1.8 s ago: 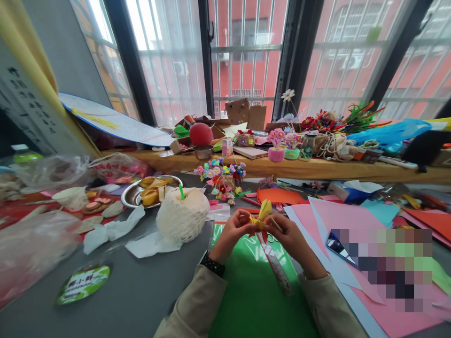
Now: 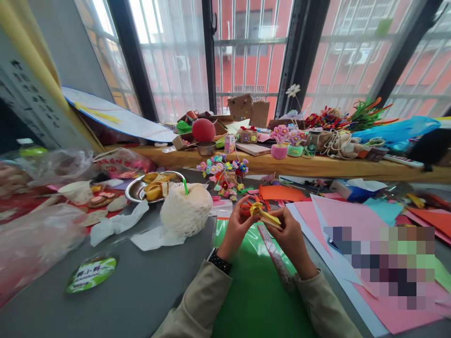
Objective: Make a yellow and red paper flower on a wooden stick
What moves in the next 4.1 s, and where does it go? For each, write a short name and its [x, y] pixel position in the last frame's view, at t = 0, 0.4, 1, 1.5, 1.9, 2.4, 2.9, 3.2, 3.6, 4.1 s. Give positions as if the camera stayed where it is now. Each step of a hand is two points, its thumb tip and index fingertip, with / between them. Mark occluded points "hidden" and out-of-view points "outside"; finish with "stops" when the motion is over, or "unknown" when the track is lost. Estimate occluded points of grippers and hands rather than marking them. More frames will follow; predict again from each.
yellow and red paper flower: [259, 212] [260, 220] [260, 223] [257, 220] [256, 220] [256, 219] [252, 216] [248, 214] [250, 207] [248, 209]
wooden stick: [271, 222] [278, 213] [269, 221] [275, 233] [276, 235] [277, 234] [279, 232] [274, 235] [274, 238] [269, 243]
left hand: [258, 215]/[249, 196] [257, 216]/[257, 207] [263, 219]/[261, 214] [260, 219]/[261, 214] [259, 218]/[262, 217] [259, 217]/[261, 215] [253, 213]/[255, 212] [248, 209]/[243, 209] [246, 207]/[246, 201] [245, 208]/[252, 207]
right hand: [265, 221]/[271, 218] [270, 218]/[269, 212] [268, 222]/[264, 217] [266, 222]/[261, 214] [263, 223]/[258, 212] [264, 222]/[264, 215] [265, 220]/[263, 216] [262, 226]/[254, 217] [262, 227]/[255, 215] [261, 231]/[251, 219]

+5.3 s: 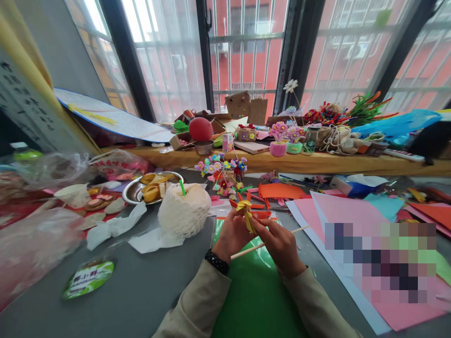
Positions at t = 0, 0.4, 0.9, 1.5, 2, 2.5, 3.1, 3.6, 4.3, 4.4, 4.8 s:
yellow and red paper flower: [246, 210] [246, 210] [248, 208] [253, 209] [254, 210] [251, 209] [249, 212] [259, 217] [267, 224] [266, 224] [264, 227]
wooden stick: [271, 241] [270, 241] [270, 238] [270, 223] [268, 222] [267, 228] [270, 235] [275, 223] [281, 216] stops
left hand: [245, 210]/[251, 212] [245, 210]/[251, 210] [248, 208]/[255, 204] [253, 214]/[254, 207] [255, 215]/[255, 209] [250, 212]/[251, 211] [251, 210]/[249, 212] [265, 225]/[262, 214] [269, 226]/[271, 216] [268, 225]/[269, 217] [266, 223]/[268, 220]
right hand: [260, 230]/[250, 220] [259, 228]/[251, 218] [258, 228]/[250, 217] [255, 231]/[258, 211] [254, 232]/[259, 213] [253, 237]/[255, 216] [256, 229]/[252, 221] [267, 217]/[267, 217] [269, 217]/[268, 213] [268, 218]/[269, 215] [269, 217]/[271, 216]

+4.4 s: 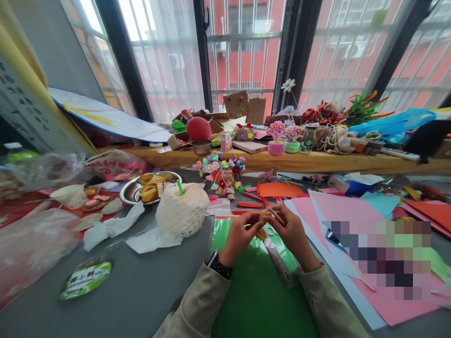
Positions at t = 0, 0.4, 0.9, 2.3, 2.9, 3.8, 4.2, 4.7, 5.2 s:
yellow and red paper flower: [264, 223] [262, 226] [260, 228] [255, 221] [255, 223] [256, 222] [261, 224] [262, 229] [262, 241]
wooden stick: [277, 216] [279, 216] [277, 217] [272, 219] [275, 231] [271, 223] [276, 214] [276, 214] [281, 219]
left hand: [265, 224]/[267, 216] [264, 223]/[266, 219] [263, 222]/[260, 221] [261, 221]/[260, 215] [259, 220]/[257, 217] [257, 222]/[256, 219] [261, 223]/[258, 220] [265, 227]/[260, 223] [266, 233]/[261, 228]
right hand: [265, 217]/[267, 214] [267, 216]/[269, 215] [266, 218]/[264, 214] [268, 221]/[263, 219] [266, 221]/[259, 215] [266, 224]/[264, 216] [265, 221]/[265, 215] [268, 225]/[267, 221] [267, 227]/[268, 226]

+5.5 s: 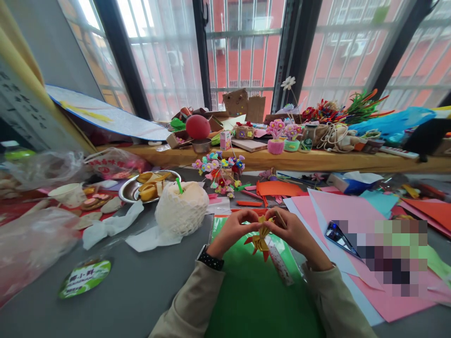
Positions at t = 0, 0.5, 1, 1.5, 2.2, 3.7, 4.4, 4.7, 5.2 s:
yellow and red paper flower: [260, 238] [260, 239] [261, 239] [260, 237] [260, 237] [258, 234] [259, 224] stops
wooden stick: [280, 219] [279, 218] [275, 218] [269, 218] [266, 221] [267, 231] [274, 218] [277, 213] [271, 219]
left hand: [262, 226]/[260, 224] [263, 228]/[260, 225] [263, 227]/[260, 225] [261, 226]/[260, 223] [259, 224]/[259, 224] [255, 224]/[255, 225] [266, 235]/[264, 216] [266, 235]/[266, 218] [264, 231]/[262, 215]
right hand: [265, 223]/[266, 223] [266, 227]/[267, 225] [266, 227]/[267, 226] [266, 226]/[267, 225] [265, 224]/[267, 225] [264, 224]/[263, 228] [271, 215]/[267, 208] [270, 217]/[266, 213] [270, 215]/[266, 213]

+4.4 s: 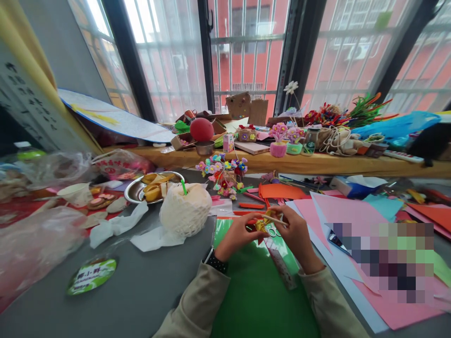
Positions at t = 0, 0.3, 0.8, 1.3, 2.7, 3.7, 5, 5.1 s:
wooden stick: [276, 221] [279, 216] [274, 222] [274, 222] [271, 224] [271, 230] stops
left hand: [269, 237]/[267, 218] [269, 238]/[268, 220] [267, 234]/[264, 218] [266, 236]/[264, 221] [267, 234]/[266, 218] [259, 219]/[267, 221] [262, 221]/[265, 229] [262, 221]/[266, 227]

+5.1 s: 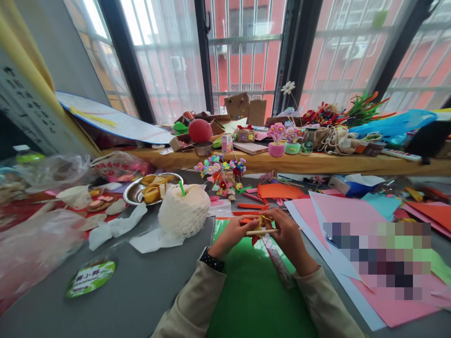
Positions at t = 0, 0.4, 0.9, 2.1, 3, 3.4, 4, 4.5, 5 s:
yellow and red paper flower: [259, 226] [257, 226] [258, 227] [255, 225] [260, 219] [263, 215] [263, 211] [260, 214] [261, 214]
wooden stick: [271, 231] [270, 229] [271, 235] [270, 234] [285, 211] [274, 207] [268, 217] [272, 210] [269, 216]
left hand: [260, 221]/[264, 227] [259, 220]/[263, 228] [259, 220]/[264, 222] [257, 219]/[261, 217] [255, 216]/[252, 213] [260, 220]/[257, 223] [263, 222]/[260, 207] [263, 222]/[259, 214] [264, 225]/[261, 214]
right hand: [268, 221]/[260, 215] [268, 221]/[259, 214] [266, 222]/[259, 216] [263, 223]/[255, 213] [272, 214]/[270, 211] [270, 213]/[268, 216] stops

